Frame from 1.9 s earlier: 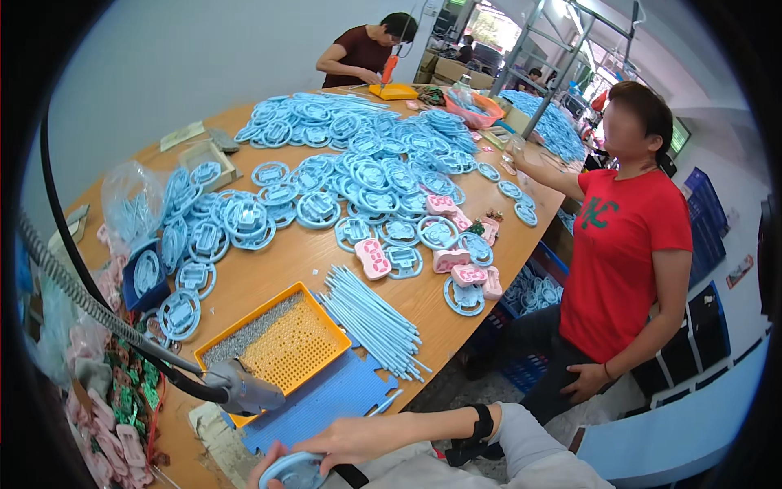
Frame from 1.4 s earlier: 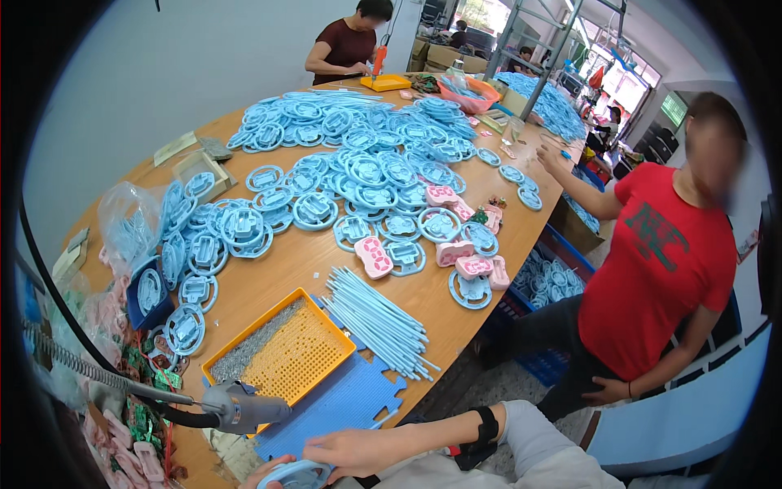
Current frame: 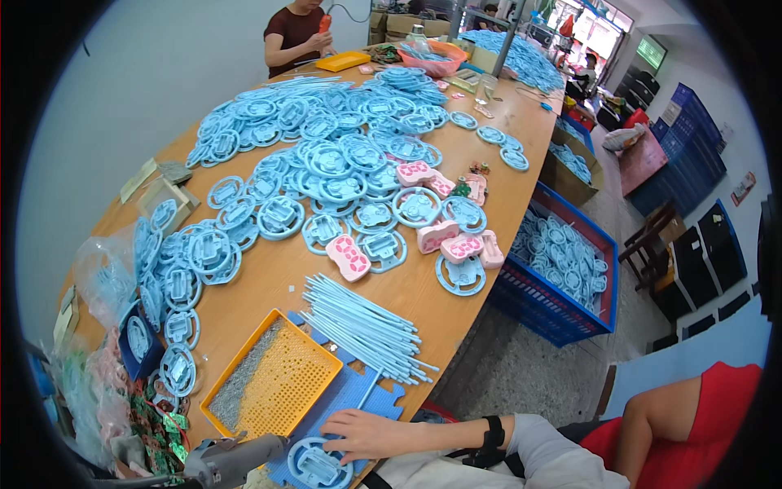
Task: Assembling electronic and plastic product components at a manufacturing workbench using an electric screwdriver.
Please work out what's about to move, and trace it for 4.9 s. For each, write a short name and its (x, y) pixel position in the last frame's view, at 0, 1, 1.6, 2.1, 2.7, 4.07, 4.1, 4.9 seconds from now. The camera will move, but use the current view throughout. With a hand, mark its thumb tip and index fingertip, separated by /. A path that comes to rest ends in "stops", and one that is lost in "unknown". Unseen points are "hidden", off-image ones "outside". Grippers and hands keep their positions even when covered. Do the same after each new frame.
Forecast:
left hand: outside outside outside outside outside outside outside (268, 446)/(265, 444)
right hand: (346, 466)/(329, 447) (325, 457)/(321, 447) (328, 454)/(323, 447) (336, 447)/(326, 442) (338, 441)/(326, 436) (332, 426)/(326, 424) (334, 427)/(328, 425) (323, 433)/(318, 427)

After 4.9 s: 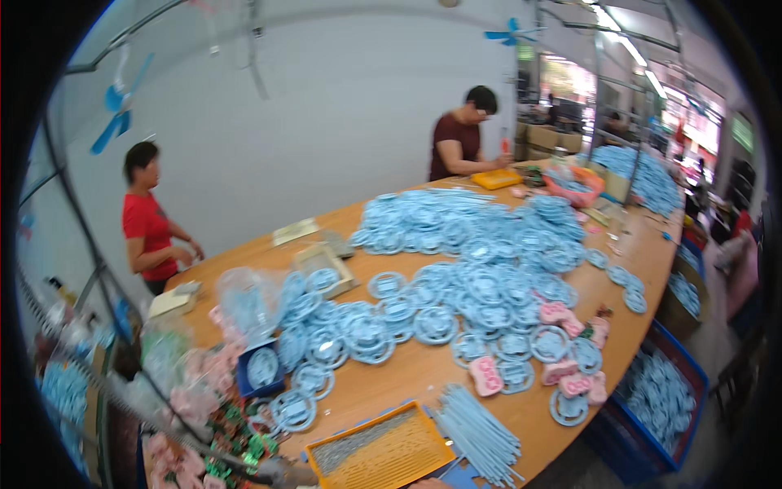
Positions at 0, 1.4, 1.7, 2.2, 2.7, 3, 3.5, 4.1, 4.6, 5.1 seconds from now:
gray electric screwdriver: (283, 472) (283, 472) (283, 472) (283, 472) (283, 472) (301, 472) (426, 461) (398, 451) (403, 452) (417, 462)
left hand: outside (385, 462)/(387, 457) (379, 469)/(381, 463) outside outside outside outside outside outside outside
right hand: outside outside outside outside/(406, 477) outside/(307, 444) outside/(292, 456) (485, 479)/(427, 440) (429, 481)/(403, 432) (430, 483)/(395, 432) outside/(394, 442)

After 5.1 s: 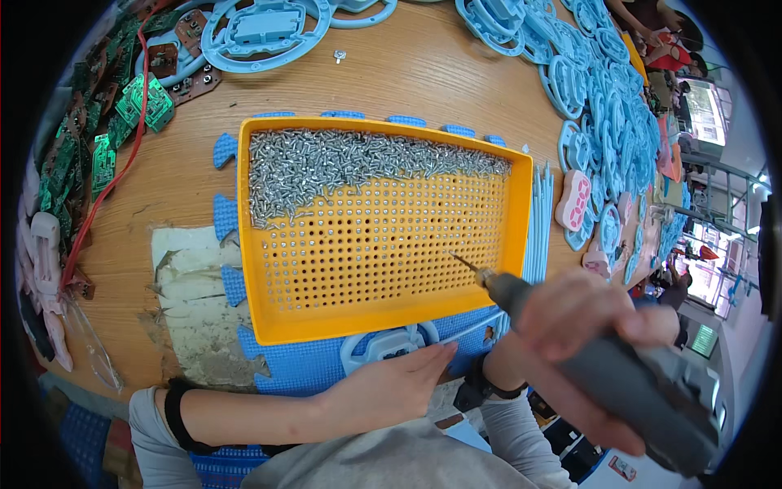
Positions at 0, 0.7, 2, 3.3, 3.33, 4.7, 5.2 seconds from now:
gray electric screwdriver: (607, 373) (520, 416) (614, 343) (460, 423) (460, 423) (557, 408) (555, 386)
left hand: (413, 382)/(436, 354) (412, 385)/(421, 360) (410, 381)/(441, 351) (428, 382)/(451, 361) (429, 382)/(450, 363) (417, 388)/(432, 366) (412, 380)/(428, 358)
right hand: (604, 478)/(645, 327) (528, 448)/(535, 432) (619, 445)/(626, 298) (475, 456)/(493, 442) (476, 456)/(493, 442) (534, 416)/(575, 373) outside/(549, 326)

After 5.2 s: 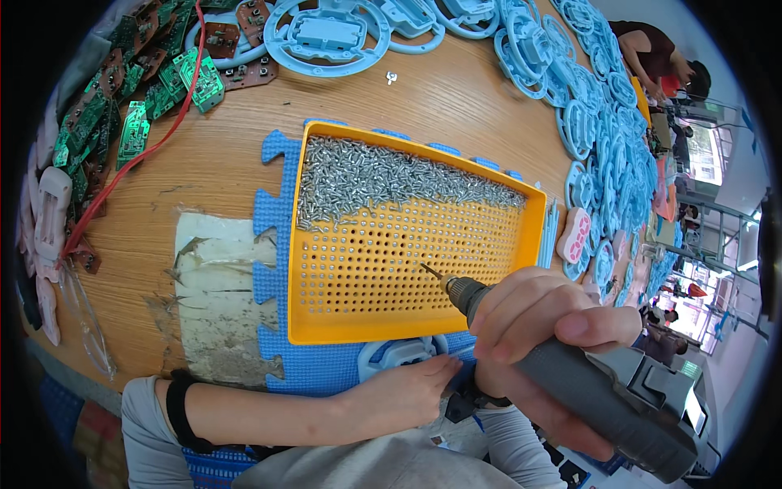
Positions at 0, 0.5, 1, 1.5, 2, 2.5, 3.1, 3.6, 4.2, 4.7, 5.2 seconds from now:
gray electric screwdriver: (580, 379) (579, 383) (503, 473) (430, 467) (434, 460) (607, 395) (604, 359) (615, 395) (467, 478) (449, 478) (492, 479)
left hand: (417, 393)/(432, 374) (415, 398)/(431, 379) (421, 406)/(448, 377) (426, 398)/(453, 375) (438, 407)/(459, 385) (422, 401)/(442, 376) (417, 399)/(444, 375) (397, 402)/(446, 376) (383, 407)/(447, 367) (380, 412)/(450, 367) (382, 414)/(449, 370)
right hand: (574, 481)/(582, 328) (559, 483)/(566, 324) outside outside outside (612, 479)/(628, 357) (608, 446)/(606, 300) (618, 480)/(644, 353) outside outside outside

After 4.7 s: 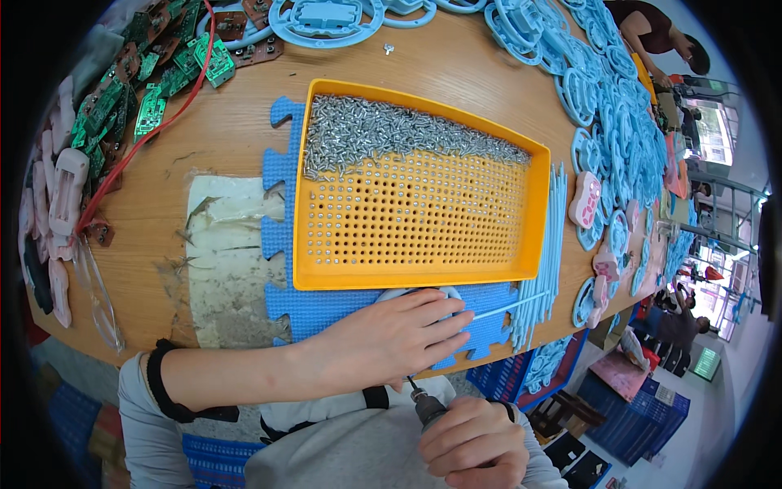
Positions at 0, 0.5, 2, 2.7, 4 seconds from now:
light blue plastic steering wheel with antenna rod: (419, 315) (420, 320) (419, 332) (418, 334) (407, 324)
gray electric screwdriver: (464, 446) (532, 440) (626, 405) (571, 393) (698, 226)
left hand: (394, 386)/(466, 333) (396, 388)/(465, 337) (397, 381)/(458, 309) (397, 381)/(458, 312) (414, 380)/(459, 318)
right hand: (451, 488)/(459, 481) outside (590, 464)/(605, 430) (525, 443)/(533, 427) (650, 371)/(636, 225)

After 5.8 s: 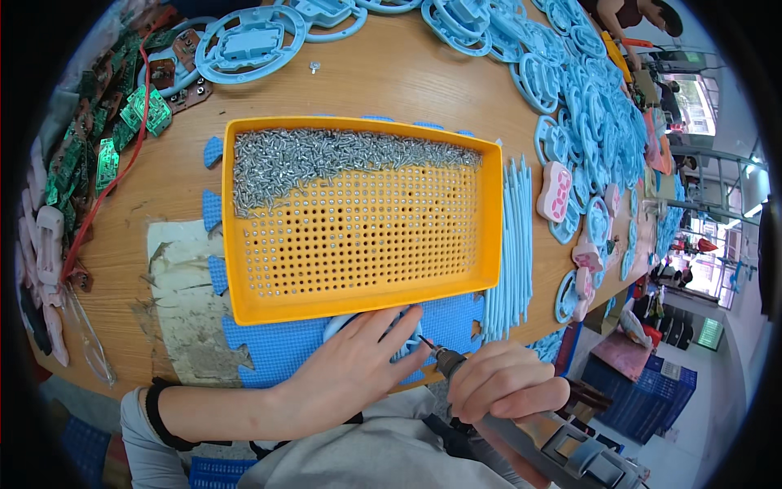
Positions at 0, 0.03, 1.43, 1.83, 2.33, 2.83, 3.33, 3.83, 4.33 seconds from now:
gray electric screwdriver: (532, 428) (535, 429) (48, 218) stops
light blue plastic steering wheel shell: (551, 141) (551, 141) (525, 126) (557, 128) (429, 336) (357, 357) (351, 376) (362, 385) (363, 376)
small brown circuit board: hidden hidden hidden hidden hidden hidden (261, 369) (330, 370) hidden
left hand: (388, 391)/(420, 345) (388, 391)/(420, 345) (109, 302)/(103, 281) (108, 155)/(107, 134) (137, 316)/(135, 292) (194, 320)/(186, 307) (259, 378)/(260, 370) (306, 383)/(329, 373) unknown
right hand: (526, 458)/(503, 403) (523, 458)/(501, 404) (520, 131)/(544, 127) (571, 145)/(565, 136) (476, 301)/(418, 305) (347, 327)/(348, 293) (378, 346)/(376, 319) (364, 331)/(360, 317) (366, 325)/(365, 313)

